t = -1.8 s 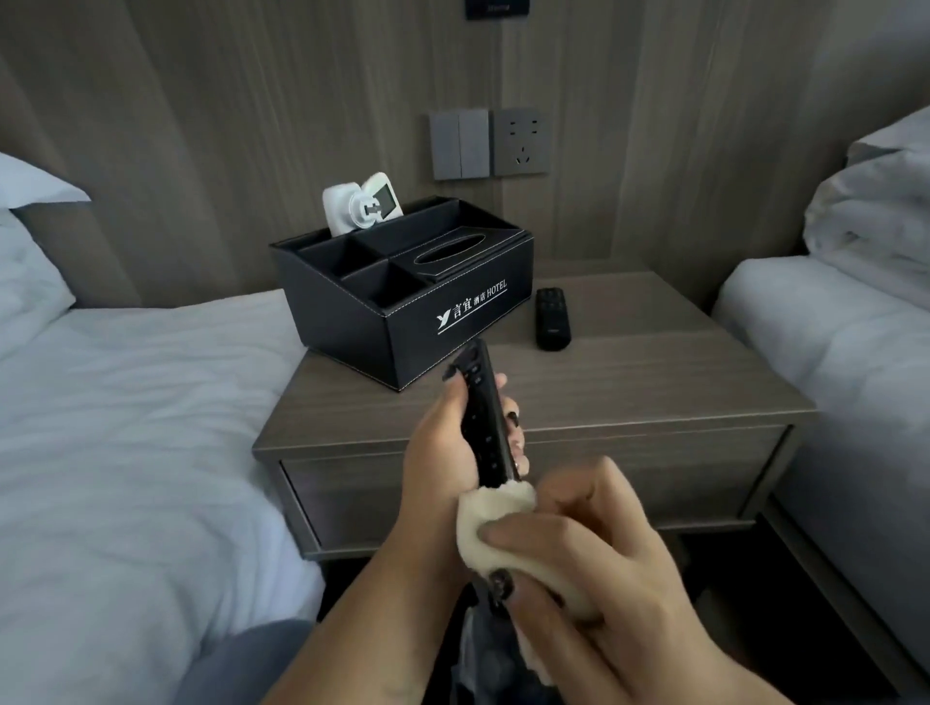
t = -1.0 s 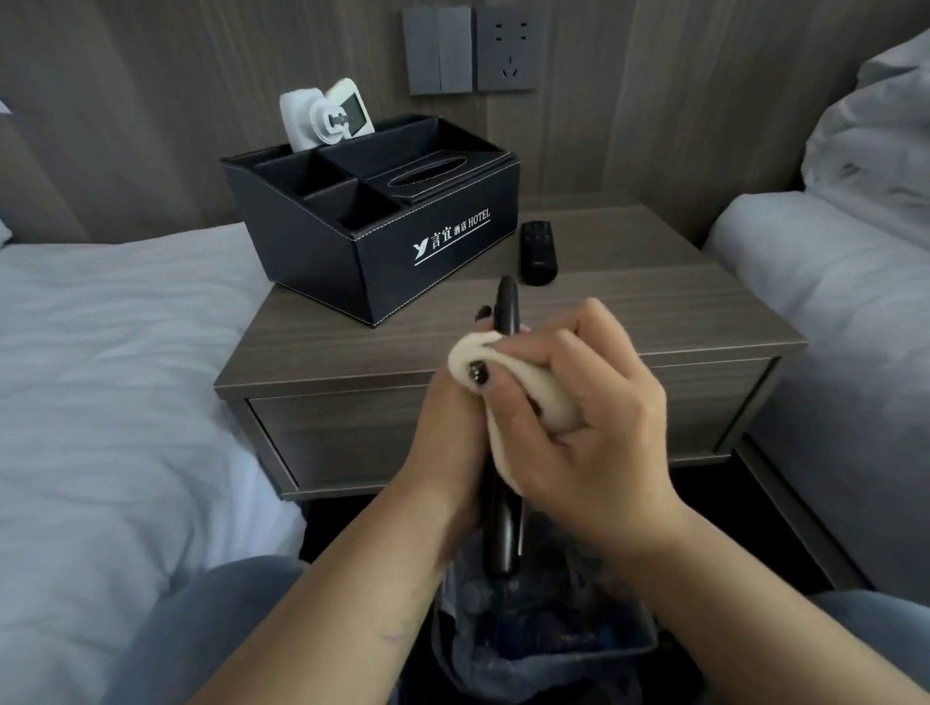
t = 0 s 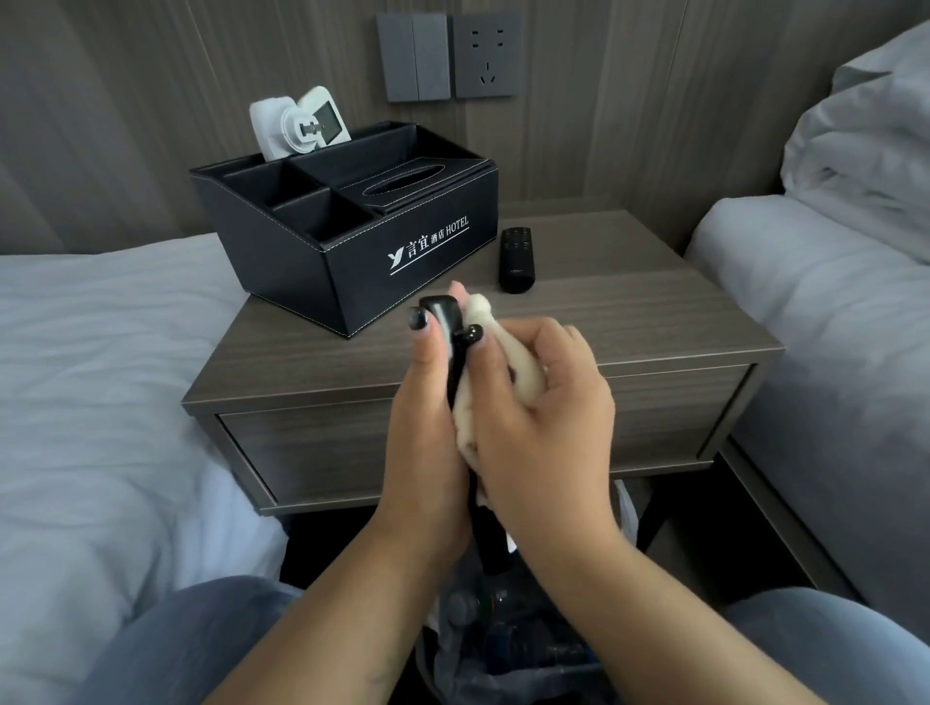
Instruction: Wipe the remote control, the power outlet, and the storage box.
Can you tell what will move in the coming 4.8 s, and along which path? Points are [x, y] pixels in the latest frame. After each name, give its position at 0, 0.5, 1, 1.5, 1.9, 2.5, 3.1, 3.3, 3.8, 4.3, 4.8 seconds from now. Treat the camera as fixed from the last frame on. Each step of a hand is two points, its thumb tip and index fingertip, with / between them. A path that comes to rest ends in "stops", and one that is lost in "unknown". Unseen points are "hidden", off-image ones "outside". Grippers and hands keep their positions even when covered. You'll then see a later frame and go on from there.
long black TV remote: [456, 385] [402, 393] [339, 370] [425, 364] [517, 432] [554, 381] [557, 390] [533, 412] [411, 383] [426, 396] [387, 338]
cream spotted cloth: [494, 371] [464, 459] [442, 465] [473, 445] [563, 371] [595, 359] [608, 354] [604, 362] [478, 433] [492, 514] [489, 480]
left hand: [443, 314]/[517, 320] [334, 285]/[397, 252] [224, 280]/[316, 248] [388, 306]/[426, 310] [519, 355]/[561, 388] [550, 372]/[580, 403] [550, 368]/[569, 406] [522, 340]/[564, 384] [363, 323]/[416, 331] [392, 312]/[378, 316] [418, 289]/[354, 267]
right hand: [478, 333]/[473, 350] [454, 383]/[455, 421] [438, 399]/[429, 427] [459, 412]/[462, 418] [541, 326]/[543, 330] [578, 279]/[572, 303] [599, 279]/[585, 286] [616, 283]/[599, 289] [454, 392]/[463, 412] [487, 416]/[470, 450] [511, 402]/[497, 432]

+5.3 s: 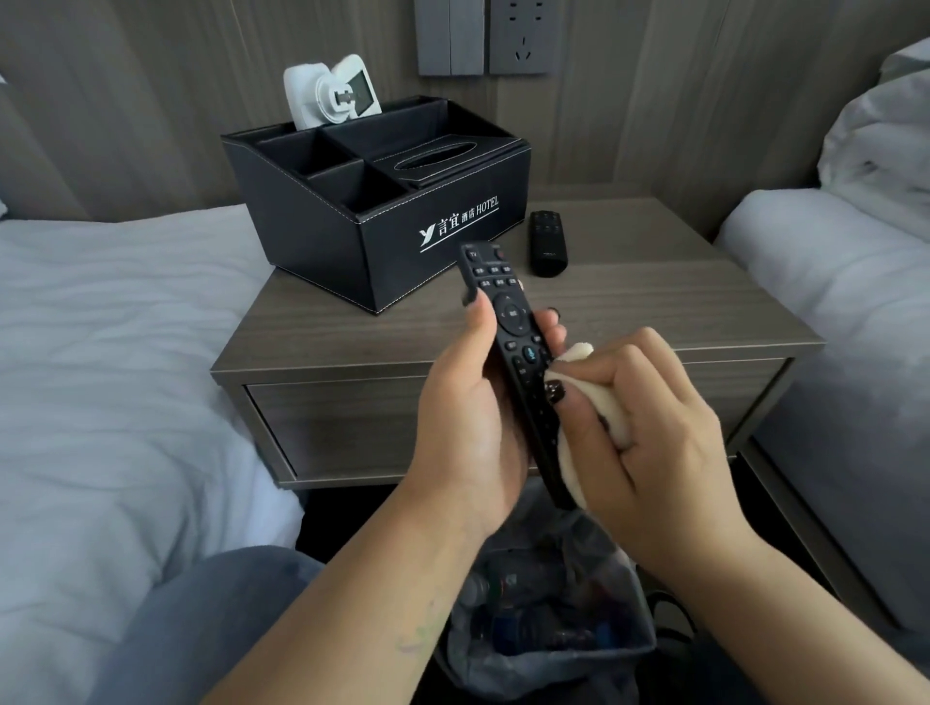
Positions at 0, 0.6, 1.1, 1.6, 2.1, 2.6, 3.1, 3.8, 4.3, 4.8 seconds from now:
long black TV remote: [526, 366] [470, 351] [497, 355] [519, 349] [547, 340] [582, 420] [599, 435] [540, 361] [509, 372] [589, 424]
cream spotted cloth: [593, 414] [531, 452] [524, 458] [530, 440] [564, 408] [625, 351] [654, 312] [569, 439] [567, 478] [649, 340]
left hand: [480, 295]/[552, 311] [425, 274]/[489, 286] [459, 274]/[525, 292] [483, 284]/[552, 330] [518, 318]/[592, 359] [573, 324]/[626, 358] [605, 335]/[644, 375] [518, 293]/[581, 321] [479, 279]/[544, 292] [586, 335]/[642, 370]
right hand: [569, 382]/[558, 374] [529, 438]/[506, 422] [511, 438]/[499, 422] [512, 411]/[501, 407] [541, 374]/[536, 379] [612, 306]/[613, 318] [641, 264]/[639, 278] [547, 405]/[541, 402] [542, 447]/[539, 441] [640, 292]/[636, 310]

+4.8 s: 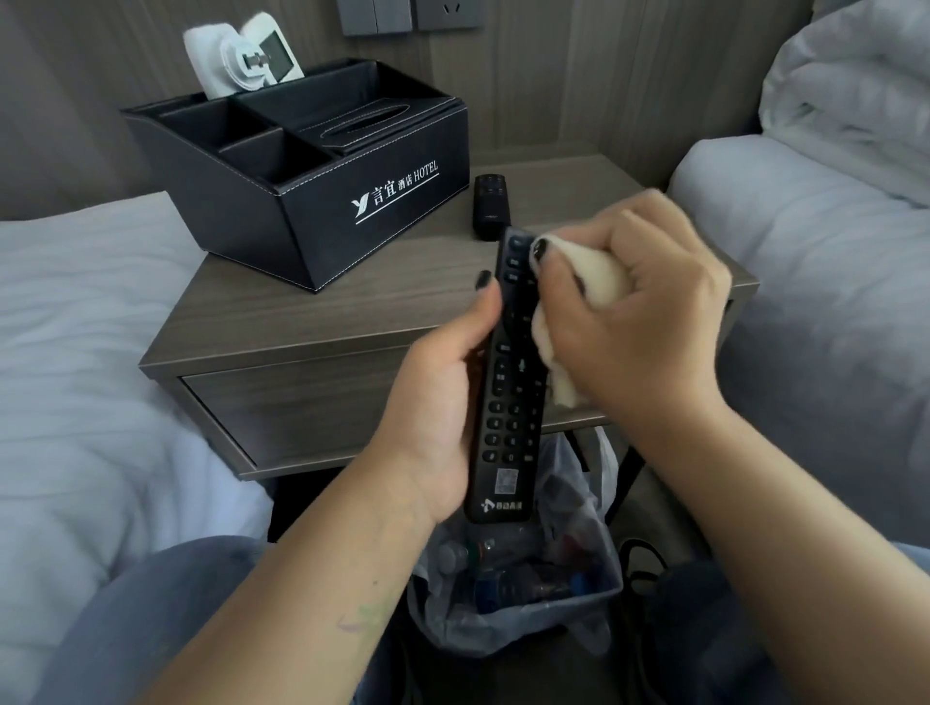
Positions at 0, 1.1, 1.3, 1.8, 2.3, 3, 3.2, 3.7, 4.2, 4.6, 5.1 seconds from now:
long black TV remote: [516, 378] [466, 270] [523, 222] [553, 229] [538, 199] stops
cream spotted cloth: [578, 291] [637, 494] [653, 463] [637, 460] [604, 455] [545, 465] [565, 457] [507, 303] [504, 305] [561, 351] [481, 362]
white plug-in mosquito repeller: [222, 60] [222, 60] [222, 60] [222, 60] [222, 60] [230, 56] outside [401, 260] [415, 283] [471, 312] [419, 287]
left hand: [512, 291]/[568, 320] [449, 188]/[469, 218] [542, 183]/[500, 133] [554, 192]/[521, 158] [521, 105]/[483, 64] [260, 88]/[211, 31] outside [425, 239]/[381, 213] [438, 257]/[441, 265] [498, 275]/[473, 281] [379, 241]/[409, 264]
right hand: [565, 242]/[563, 262] [561, 409]/[567, 431] [602, 381]/[605, 394] [587, 357]/[599, 366] [555, 367]/[563, 379] [497, 390]/[493, 394] [515, 367]/[510, 380] [520, 236]/[512, 206] [481, 272]/[468, 268] [524, 254]/[513, 283] [509, 254]/[501, 309]

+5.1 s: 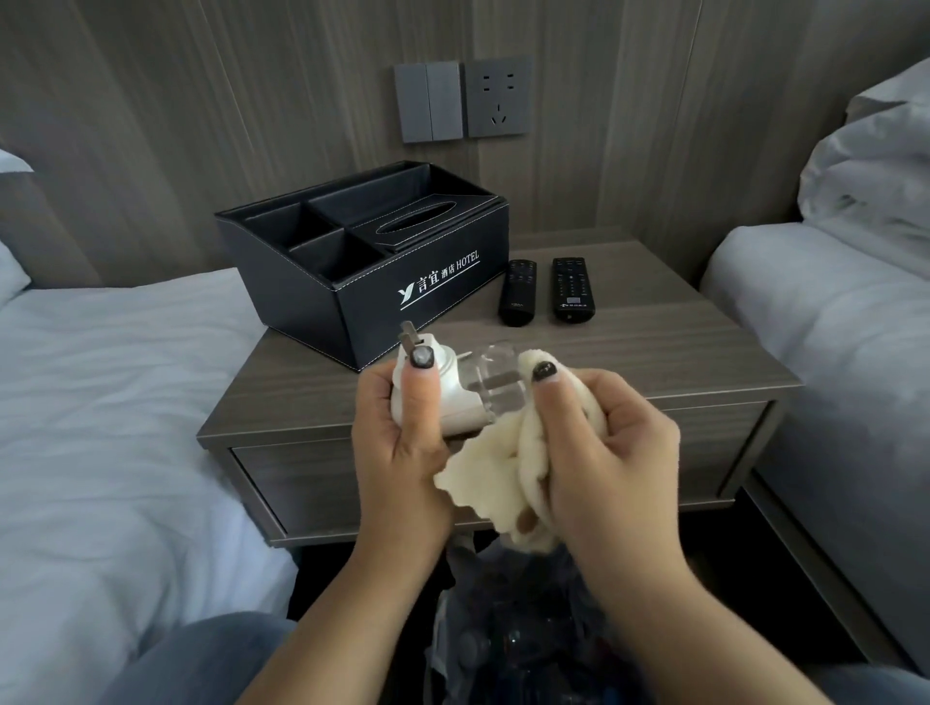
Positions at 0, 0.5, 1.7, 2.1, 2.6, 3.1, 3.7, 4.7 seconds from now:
cream spotted cloth: [509, 465] [543, 497] [503, 387] [504, 410] [533, 425] [480, 483] [462, 475] [536, 444]
white plug-in mosquito repeller: [453, 390] [463, 387] [473, 407] [482, 414] [492, 398] [468, 396] [459, 392] [486, 415]
left hand: [419, 352]/[445, 364] [471, 363]/[460, 358] [457, 359]/[534, 380] [454, 350]/[535, 400] [468, 343]/[505, 360] [411, 341]/[485, 372] [425, 355]/[495, 400] [513, 435]/[515, 346]
right hand: [539, 362]/[531, 412] [538, 363]/[500, 448] [505, 369]/[490, 345] [516, 336]/[505, 392] [552, 344]/[553, 394] [508, 390]/[505, 422] [486, 366]/[483, 368] [508, 361]/[497, 361]

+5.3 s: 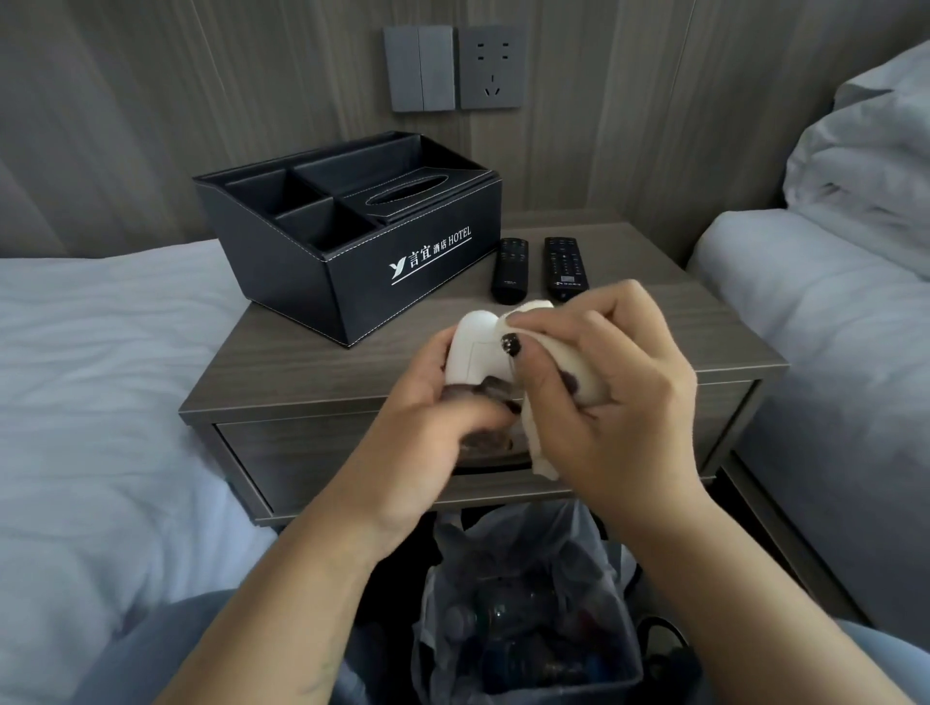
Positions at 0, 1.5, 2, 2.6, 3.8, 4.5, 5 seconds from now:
cream spotted cloth: [559, 375] [622, 424] [687, 424] [641, 451] [700, 403] [548, 442] [417, 405]
white plug-in mosquito repeller: [480, 371] [464, 343] [553, 375] [565, 414] [658, 241] [635, 250] [635, 250]
left hand: [510, 407]/[520, 334] [508, 354]/[431, 295] [561, 410]/[536, 322] [579, 454]/[574, 360] [669, 265]/[639, 213] [389, 115]/[384, 67] [335, 114]/[331, 204]
right hand: [530, 336]/[521, 319] [594, 360]/[595, 362] [643, 329]/[646, 365] [622, 353]/[611, 377] [727, 352]/[724, 382] [543, 367]/[535, 398] [427, 387]/[426, 409]

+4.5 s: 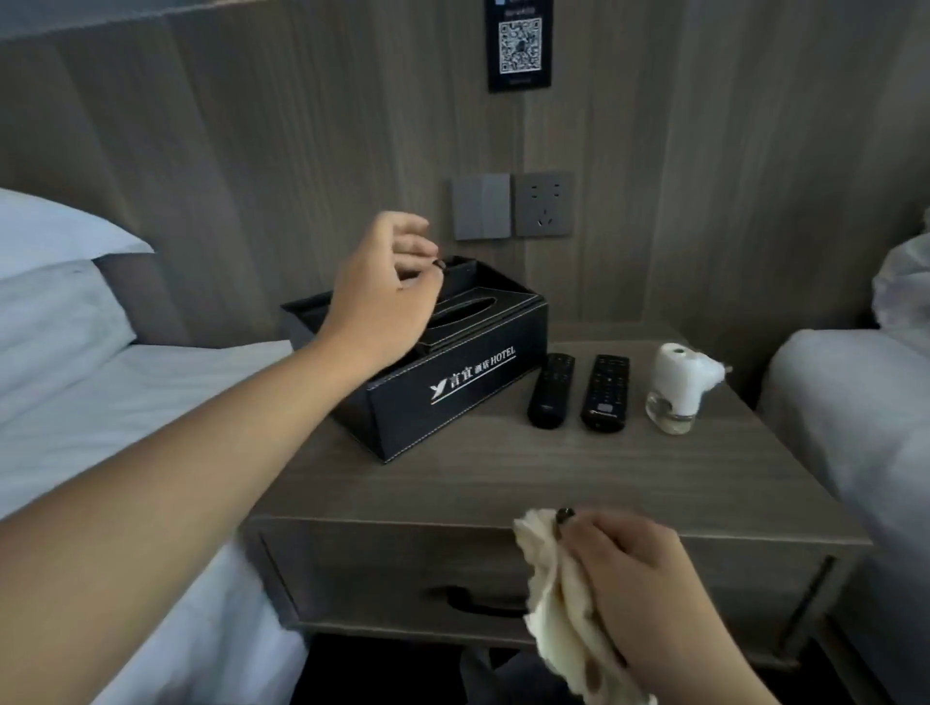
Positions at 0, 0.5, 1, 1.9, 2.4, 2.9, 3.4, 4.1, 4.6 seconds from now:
cream spotted cloth: [564, 611] [431, 546] [432, 547] [427, 543] [425, 543] [424, 554] [439, 576] [669, 632] [606, 515]
white air-conditioner remote: hidden hidden hidden hidden hidden [411, 281] [311, 194] [537, 532] [559, 603]
left hand: [436, 271]/[435, 235] [403, 253]/[393, 322] [449, 246]/[401, 315] [452, 248]/[413, 292] [450, 260]/[430, 318] [430, 270]/[409, 293] [263, 131]/[276, 158] [437, 498]/[492, 543] [536, 566]/[622, 583]
right hand: [566, 518]/[552, 556] [443, 529]/[440, 551] [449, 524]/[441, 529] [446, 515]/[443, 532] [441, 514]/[443, 533] [444, 515]/[435, 536] [442, 527]/[425, 536] [640, 508]/[615, 497] [617, 509]/[613, 474]

